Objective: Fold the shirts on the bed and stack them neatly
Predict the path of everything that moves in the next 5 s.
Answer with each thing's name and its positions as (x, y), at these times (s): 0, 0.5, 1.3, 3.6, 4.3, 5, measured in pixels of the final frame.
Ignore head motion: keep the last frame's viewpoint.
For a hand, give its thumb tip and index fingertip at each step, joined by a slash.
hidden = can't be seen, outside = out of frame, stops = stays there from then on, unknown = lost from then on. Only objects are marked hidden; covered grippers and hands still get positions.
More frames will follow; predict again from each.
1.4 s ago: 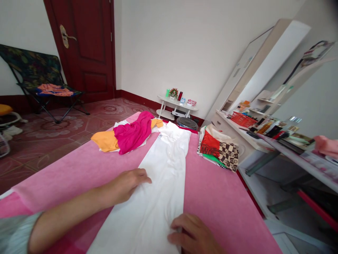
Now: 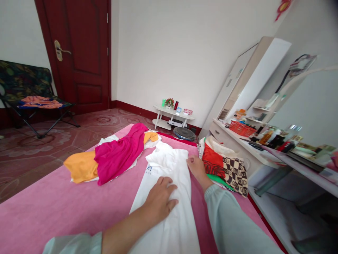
white T-shirt with blue logo: (170, 189) (169, 189) (163, 185) (168, 205) (164, 190) (166, 191)
left hand: (176, 202)/(179, 188) (174, 202)/(180, 196) (174, 204)/(178, 188) (150, 187)/(148, 190) (161, 159)/(162, 152) (159, 155)/(162, 148)
right hand: (188, 160)/(187, 159) (193, 161)/(192, 158) (170, 153)/(170, 148) (191, 201)/(185, 199) (180, 168)/(179, 160) (185, 167)/(187, 157)

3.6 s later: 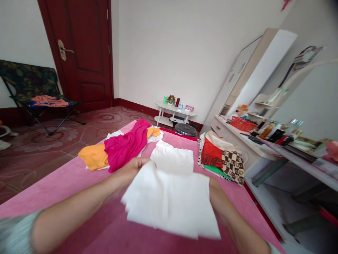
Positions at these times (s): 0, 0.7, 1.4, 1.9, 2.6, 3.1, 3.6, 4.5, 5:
white T-shirt with blue logo: (170, 187) (167, 179) (169, 180) (171, 176) (170, 176) (170, 175) (170, 175) (171, 172) (162, 178)
left hand: (155, 171)/(153, 174) (164, 151)/(164, 145) (162, 148)/(165, 142) (154, 182)/(157, 171) (141, 187)/(146, 183) (172, 183)/(175, 171) (168, 156)/(165, 148) (148, 190)/(146, 187) (147, 171)/(145, 170)
right hand: (190, 183)/(185, 183) (181, 160)/(181, 153) (186, 159)/(188, 150) (193, 172)/(191, 169) (200, 206)/(198, 204) (175, 176)/(170, 165) (175, 156)/(179, 149) unknown

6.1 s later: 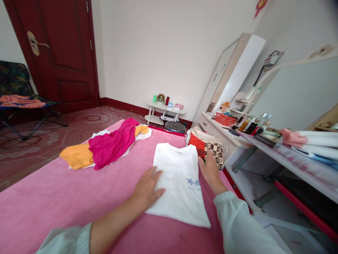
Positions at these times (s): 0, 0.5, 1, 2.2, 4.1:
white T-shirt with blue logo: (178, 185) (177, 182) (180, 180) (205, 148) (202, 146)
left hand: (163, 188)/(162, 172) (160, 185)/(162, 167) (184, 189)/(181, 172) (166, 166)/(167, 163) (165, 169)/(165, 162)
right hand: (201, 157)/(206, 148) (190, 174)/(191, 165) (172, 164)/(174, 159) (214, 143)/(213, 142) (180, 162)/(177, 153)

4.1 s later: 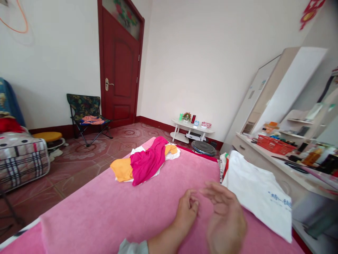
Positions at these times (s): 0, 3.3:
magenta T-shirt: (148, 161) (219, 220)
left hand: (199, 204)/(199, 195) (217, 232)/(211, 235)

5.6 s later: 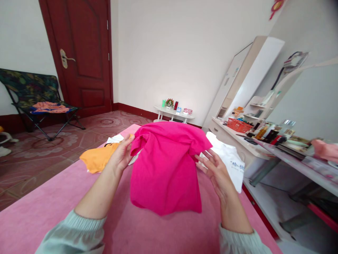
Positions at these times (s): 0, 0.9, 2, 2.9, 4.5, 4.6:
magenta T-shirt: (166, 168) (169, 164) (154, 198) (153, 186) hidden (162, 183)
right hand: (204, 160)/(205, 153) (185, 184)/(187, 186) (206, 212)/(207, 211) (186, 179)/(184, 181) unknown

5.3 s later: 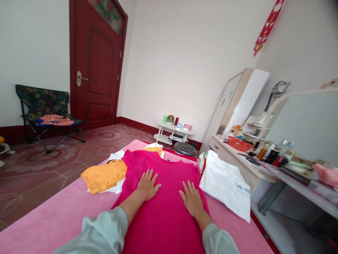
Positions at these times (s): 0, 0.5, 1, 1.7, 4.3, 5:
magenta T-shirt: (165, 201) (165, 201) (165, 201) (165, 201) hidden (151, 208)
left hand: (160, 184)/(157, 174) (152, 199)/(151, 186) unknown
right hand: (181, 191)/(184, 182) (184, 203)/(188, 193) stops

